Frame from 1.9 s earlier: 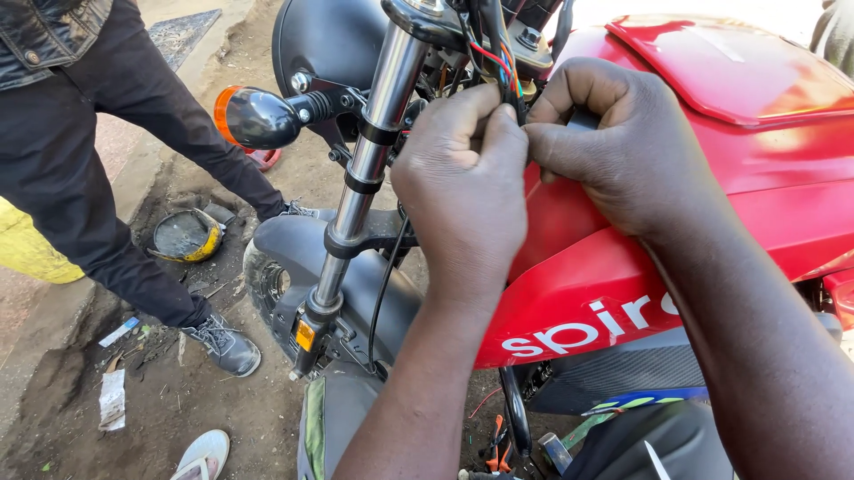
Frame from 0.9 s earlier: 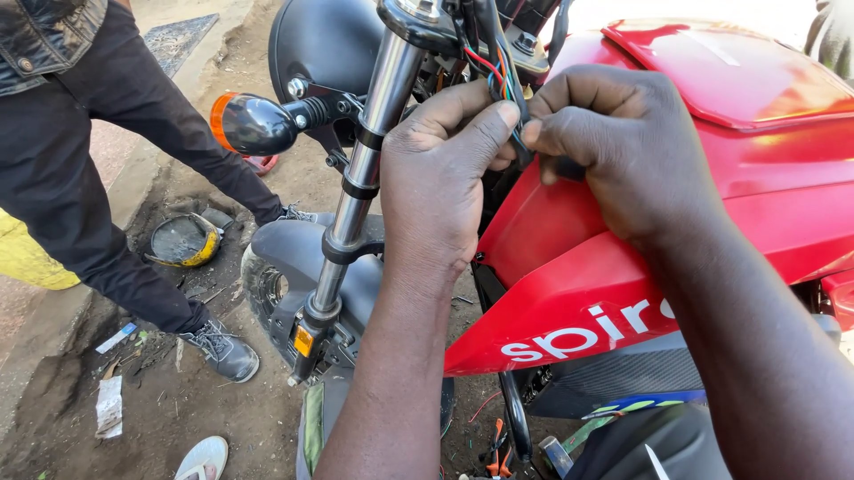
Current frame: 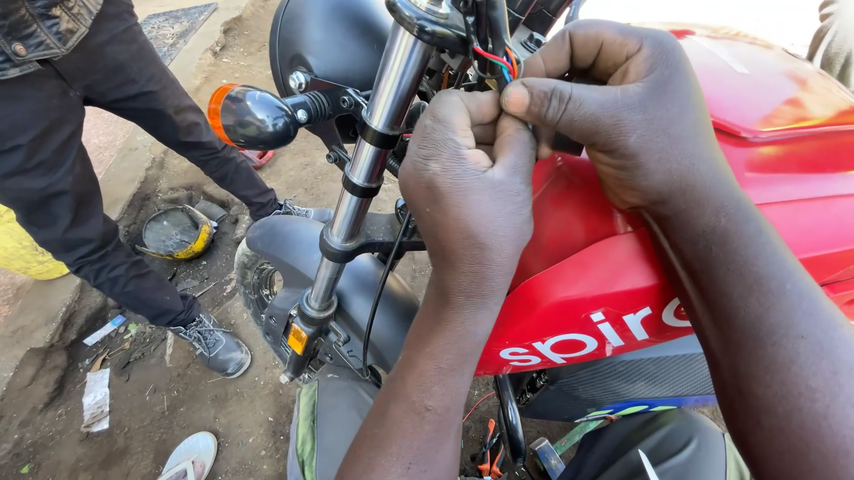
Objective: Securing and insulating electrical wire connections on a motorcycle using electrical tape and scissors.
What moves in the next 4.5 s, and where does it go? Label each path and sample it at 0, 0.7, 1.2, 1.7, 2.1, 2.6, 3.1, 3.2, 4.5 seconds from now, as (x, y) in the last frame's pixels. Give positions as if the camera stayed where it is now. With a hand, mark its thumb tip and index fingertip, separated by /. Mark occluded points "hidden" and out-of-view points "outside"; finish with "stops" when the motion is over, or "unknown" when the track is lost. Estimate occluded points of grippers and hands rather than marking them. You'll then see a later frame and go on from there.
black electrical tape roll: (567, 143) (557, 137) (566, 135) (571, 132) (589, 82) (578, 100) (581, 102) (580, 103) (577, 124)
left hand: (512, 104)/(506, 114) (500, 110)/(506, 104) (508, 108)/(508, 101) (536, 115)/(510, 97) (498, 94)/(506, 104) (469, 76)/(491, 76) (507, 92)/(500, 77) (509, 93)/(513, 76) (505, 88)/(495, 120)
right hand: (508, 95)/(526, 97) (503, 78)/(531, 87) (506, 79)/(530, 81) (514, 78)/(534, 82) (510, 82)/(543, 69) (526, 91)/(514, 74) (515, 97)/(528, 76) (512, 99)/(529, 86) (519, 121)/(530, 132)

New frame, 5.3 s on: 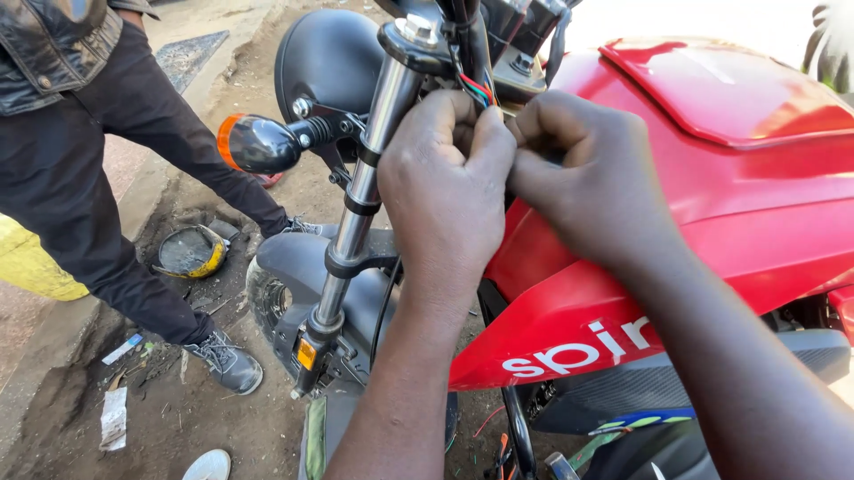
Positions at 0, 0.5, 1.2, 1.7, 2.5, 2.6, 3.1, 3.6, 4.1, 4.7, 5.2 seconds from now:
black electrical tape roll: (551, 155) (549, 154) (546, 152) (559, 147) (574, 184) (578, 185) (554, 194) (574, 194) (553, 173) (561, 139) (550, 138)
multicolored wire bundle with black sleeve: (486, 101) (487, 91) (486, 97) (495, 105) (502, 116) (500, 117) (502, 114) (496, 117) (489, 89) stops
left hand: (490, 116)/(486, 130) (501, 110)/(495, 124) (497, 124)/(484, 114) (488, 110)/(483, 104) (497, 109)/(515, 97) (495, 111)/(510, 97) (498, 112)/(515, 95) (491, 108)/(509, 105) (492, 101)/(505, 101) (501, 100)/(520, 112) (502, 99)/(522, 103)
right hand: (513, 145)/(517, 157) (494, 90)/(503, 90) (487, 92)/(502, 98) (492, 92)/(499, 91) (519, 131)/(532, 124) (521, 131)/(530, 126) (508, 139)/(526, 137) (518, 152)/(514, 147) (501, 163)/(517, 161) (614, 104)/(557, 66) (531, 160)/(568, 98)

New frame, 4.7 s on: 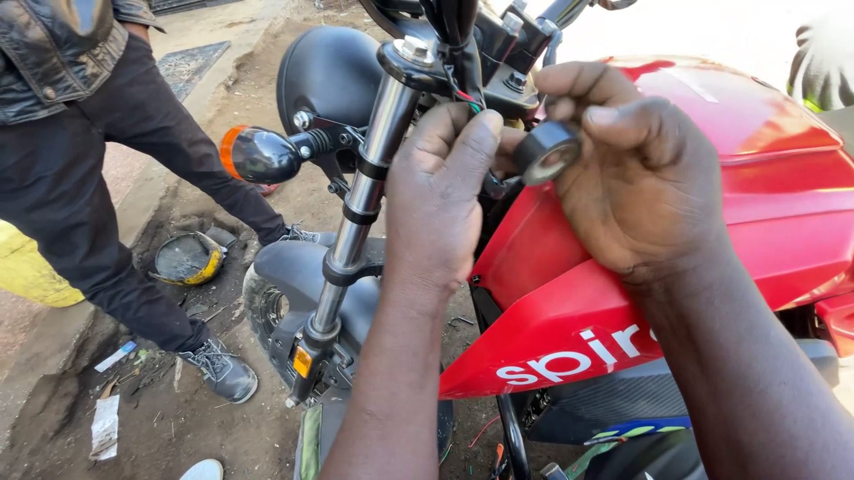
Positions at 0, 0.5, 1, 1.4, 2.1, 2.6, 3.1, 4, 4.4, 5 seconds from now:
black electrical tape roll: (547, 153) (536, 152) (541, 196) (530, 202) (522, 197) stops
right hand: (595, 121)/(543, 84) (519, 173)/(553, 115) (525, 216)/(552, 189) (531, 251)/(568, 208) (558, 195)/(547, 180) (540, 183)/(533, 192) (562, 201)/(538, 179) (549, 203)/(545, 174) (532, 192)/(530, 179) (523, 223)/(540, 203)

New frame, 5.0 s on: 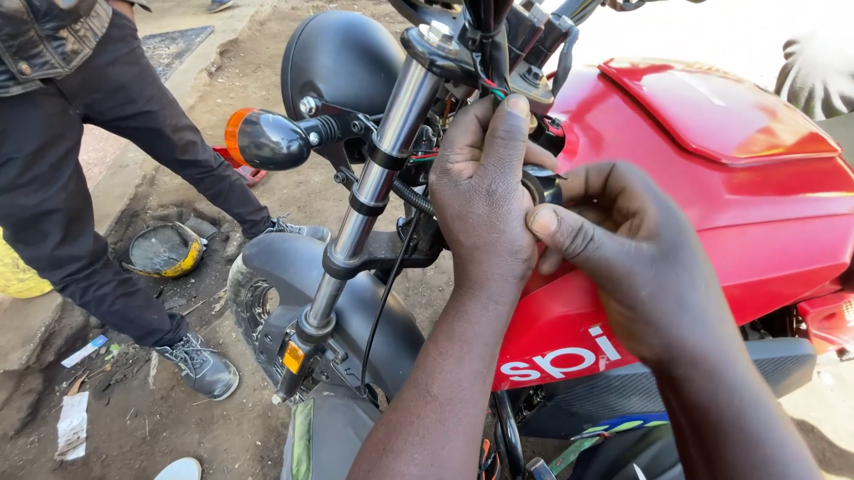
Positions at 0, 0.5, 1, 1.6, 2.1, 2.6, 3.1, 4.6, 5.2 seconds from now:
black electrical tape roll: (542, 188) (577, 142) (576, 82) (550, 79) (548, 81) (481, 135) (523, 111) hidden (475, 114)
multicolored wire bundle with black sleeve: (500, 92) (498, 94) (502, 98) (506, 98) (505, 102) (495, 69) (499, 72) (504, 79) (510, 100)
left hand: (511, 100)/(538, 107) (508, 104)/(536, 106) (506, 115)/(512, 98) (511, 115)/(513, 92) (501, 126)/(496, 96) (514, 139)/(510, 110) (512, 118)/(507, 91) (524, 134)/(513, 159) (516, 121)/(530, 128)
right hand: (543, 214)/(558, 194) (598, 159)/(602, 131) (559, 104)/(558, 52) (533, 105)/(525, 66) (527, 109)/(526, 51) (503, 147)/(463, 109) (548, 84)/(527, 64) (469, 117)/(522, 74) (543, 122)/(523, 96)

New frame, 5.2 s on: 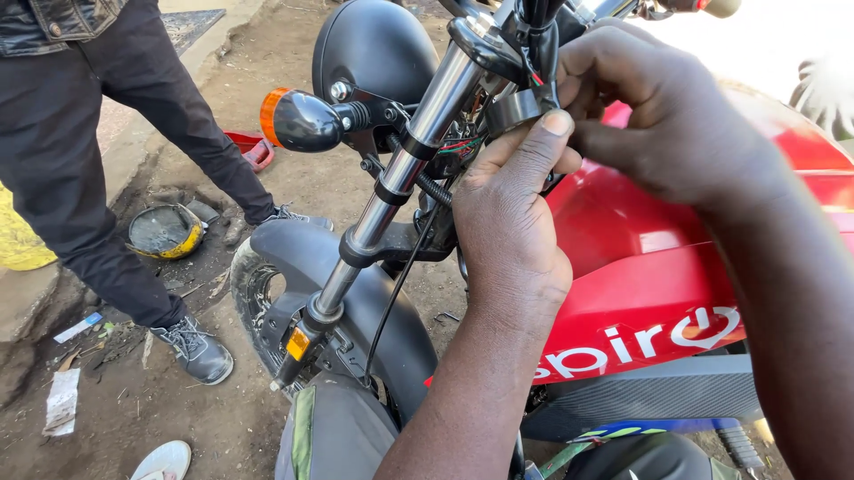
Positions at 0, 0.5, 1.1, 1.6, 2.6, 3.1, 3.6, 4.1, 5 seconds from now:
black electrical tape roll: (514, 111) (571, 101) (591, 108) (561, 137) (518, 135) (572, 113) (590, 115) (602, 132) (542, 146)
multicolored wire bundle with black sleeve: (548, 99) (550, 99) (546, 110) (549, 87) (555, 109) (564, 129) (564, 114) (554, 123) (561, 137)
left hand: (554, 119)/(567, 128) (553, 116)/(565, 118) (544, 140)/(541, 108) (560, 136)/(540, 100) (546, 121)/(530, 102) (539, 121)/(561, 84) (556, 135)/(546, 90) (560, 151)/(549, 143) (520, 139)/(505, 135)
right hand: (576, 124)/(562, 96) (569, 122)/(590, 91) (589, 120)/(592, 125) (596, 157)/(547, 133) (580, 132)/(564, 119) (594, 139)/(584, 125) (572, 134)/(603, 116) (604, 118)/(604, 119) (581, 150)/(591, 123)

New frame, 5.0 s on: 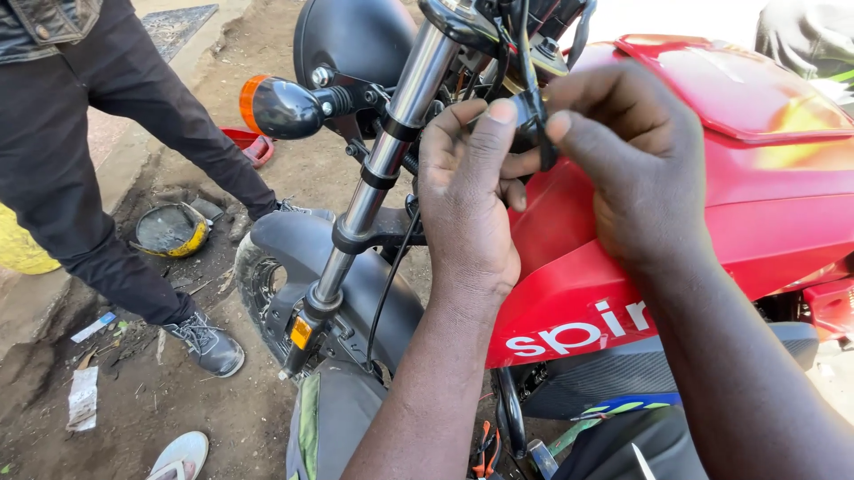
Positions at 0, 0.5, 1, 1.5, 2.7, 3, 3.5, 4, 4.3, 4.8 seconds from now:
black electrical tape roll: (520, 120) (528, 104) (559, 109) (538, 145) (514, 131) (519, 121) (561, 126) (512, 142) (481, 152) (528, 133)
multicolored wire bundle with black sleeve: (536, 109) (534, 111) (524, 106) (525, 97) (531, 116) (529, 109) (518, 92) (517, 94) (511, 122) (514, 120)
left hand: (495, 113)/(484, 112) (519, 111)/(501, 129) (529, 135)/(521, 121) (532, 136)/(528, 153) (498, 145)/(519, 96) (508, 141)/(525, 82) (516, 96)/(507, 134) (531, 116)/(529, 135) (500, 159)/(528, 106) (509, 149)/(526, 102)
right hand: (557, 121)/(567, 93) (544, 114)/(541, 93) (584, 133)/(555, 96) (589, 161)/(520, 134) (554, 142)/(526, 85) (534, 133)/(522, 106) (588, 155)/(578, 116) (533, 198)/(497, 189) (548, 156)/(543, 118) (541, 144)/(520, 111)

